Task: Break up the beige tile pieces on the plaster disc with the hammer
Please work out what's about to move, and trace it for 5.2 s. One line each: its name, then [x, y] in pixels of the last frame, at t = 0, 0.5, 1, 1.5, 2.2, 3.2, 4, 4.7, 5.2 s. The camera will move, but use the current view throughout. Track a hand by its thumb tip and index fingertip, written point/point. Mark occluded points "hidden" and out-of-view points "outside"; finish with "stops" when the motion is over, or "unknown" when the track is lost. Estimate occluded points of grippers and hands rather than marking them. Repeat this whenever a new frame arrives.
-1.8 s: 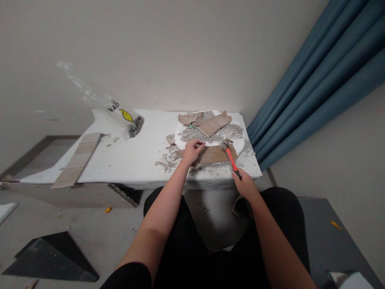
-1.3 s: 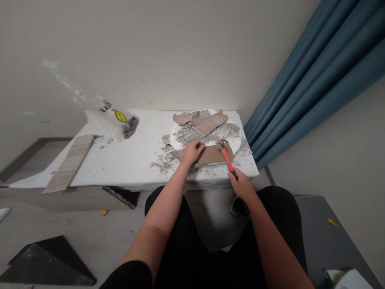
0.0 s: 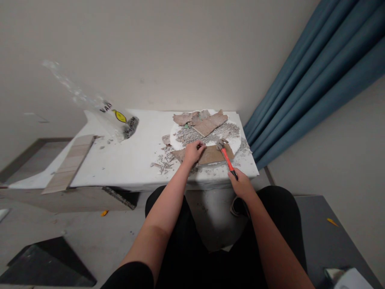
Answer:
red and black claw hammer: [230, 166] [230, 166] [222, 159] [219, 160] [221, 163] [222, 167] [220, 166] [227, 166] [228, 166]
left hand: [205, 147]/[205, 147] [205, 147]/[205, 147] [205, 148]/[203, 140] [205, 148]/[203, 141] [191, 142]/[188, 134] [165, 165]/[164, 164] [168, 146]/[168, 143] [202, 145]/[203, 144] [206, 146]/[207, 145]
right hand: [229, 173]/[229, 176] [229, 172]/[229, 175] [221, 164]/[220, 168] [220, 165]/[219, 168] [219, 168]/[218, 171] [221, 173]/[222, 177] [220, 173]/[221, 177] [227, 173]/[226, 176] [227, 173]/[226, 176]

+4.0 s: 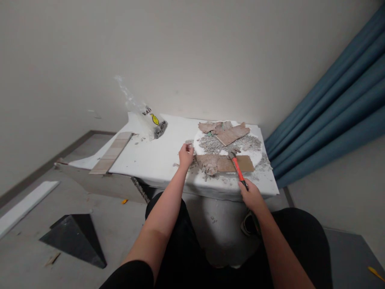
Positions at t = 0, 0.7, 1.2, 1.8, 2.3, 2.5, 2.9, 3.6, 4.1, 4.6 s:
red and black claw hammer: [241, 176] [248, 178] [248, 178] [248, 178] [243, 170] [243, 170] [244, 170] [247, 168] [244, 170] [238, 175]
left hand: [193, 150]/[193, 147] [224, 153]/[225, 153] [228, 154]/[228, 154] [228, 154]/[228, 154] [228, 156]/[226, 145] [227, 157]/[226, 145] [228, 157]/[227, 145] [227, 158]/[225, 143] [220, 156]/[223, 143] [219, 156]/[222, 143]
right hand: [240, 183]/[240, 187] [247, 185]/[245, 187] [247, 185]/[245, 187] [247, 185]/[245, 187] [243, 174]/[241, 177] [243, 175]/[241, 179] [243, 175]/[239, 176] [243, 174]/[240, 176] [241, 176]/[239, 180] [239, 180]/[237, 183]

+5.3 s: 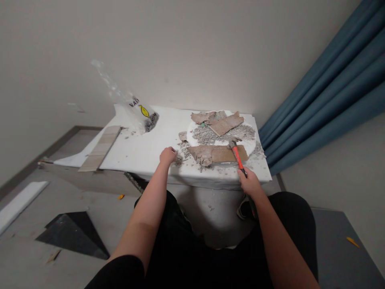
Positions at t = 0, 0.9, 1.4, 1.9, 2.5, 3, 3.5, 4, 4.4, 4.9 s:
red and black claw hammer: [241, 165] [242, 166] [242, 164] [241, 164] [244, 157] [238, 158] [239, 158] [238, 159] [240, 160] [235, 165]
left hand: [178, 151]/[175, 152] [185, 145]/[185, 144] [222, 145]/[221, 145] [222, 146]/[222, 146] [223, 146]/[222, 141] [223, 147]/[222, 139] [222, 146]/[222, 147] [222, 147]/[222, 148] [221, 148]/[222, 143] [202, 143]/[205, 135]
right hand: [238, 171]/[238, 173] [238, 170]/[239, 173] [239, 170]/[238, 173] [239, 170]/[237, 172] [241, 163]/[240, 167] [236, 164]/[234, 167] [236, 164]/[233, 166] [237, 164]/[235, 167] [236, 166]/[234, 169] [235, 169]/[234, 174]

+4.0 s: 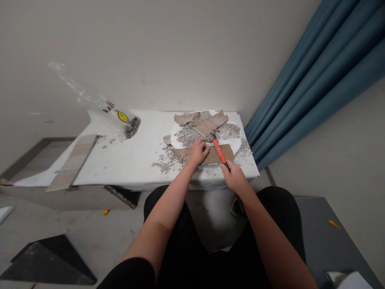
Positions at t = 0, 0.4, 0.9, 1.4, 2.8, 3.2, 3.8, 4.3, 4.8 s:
red and black claw hammer: [223, 159] [225, 159] [221, 165] [233, 163] [232, 163] [232, 163] [233, 160] [228, 156] [226, 158]
left hand: [208, 148]/[208, 149] [207, 148]/[208, 143] [187, 145]/[189, 137] [162, 159]/[162, 159] [205, 144]/[205, 145] [208, 144]/[208, 146] [209, 146]/[210, 144] [210, 147]/[208, 138] [209, 148]/[208, 139]
right hand: [222, 164]/[221, 168] [222, 167]/[220, 170] [221, 170]/[221, 174] [231, 170]/[231, 174] [231, 170]/[230, 172] [231, 170]/[230, 172] [231, 166]/[230, 168] [224, 163]/[225, 168] [224, 165]/[223, 169]

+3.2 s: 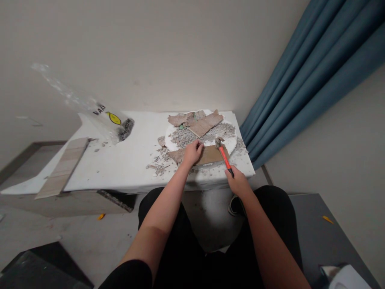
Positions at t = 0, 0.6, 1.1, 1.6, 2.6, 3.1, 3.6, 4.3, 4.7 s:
red and black claw hammer: [227, 164] [227, 160] [222, 157] [221, 159] [219, 162] [224, 160] [221, 142] [214, 140] [215, 140]
left hand: [202, 145]/[202, 147] [204, 147]/[204, 145] [204, 148]/[202, 139] [204, 149]/[203, 140] [189, 146]/[189, 135] [182, 155]/[185, 149] [211, 212]/[213, 202] [217, 218]/[215, 210] [223, 227]/[220, 224]
right hand: [226, 171]/[225, 173] [226, 167]/[224, 169] [218, 164]/[219, 170] [218, 166]/[218, 170] [216, 169]/[215, 172] [221, 165]/[220, 168] [220, 147]/[223, 143] [211, 139]/[211, 140] [205, 152]/[206, 153]

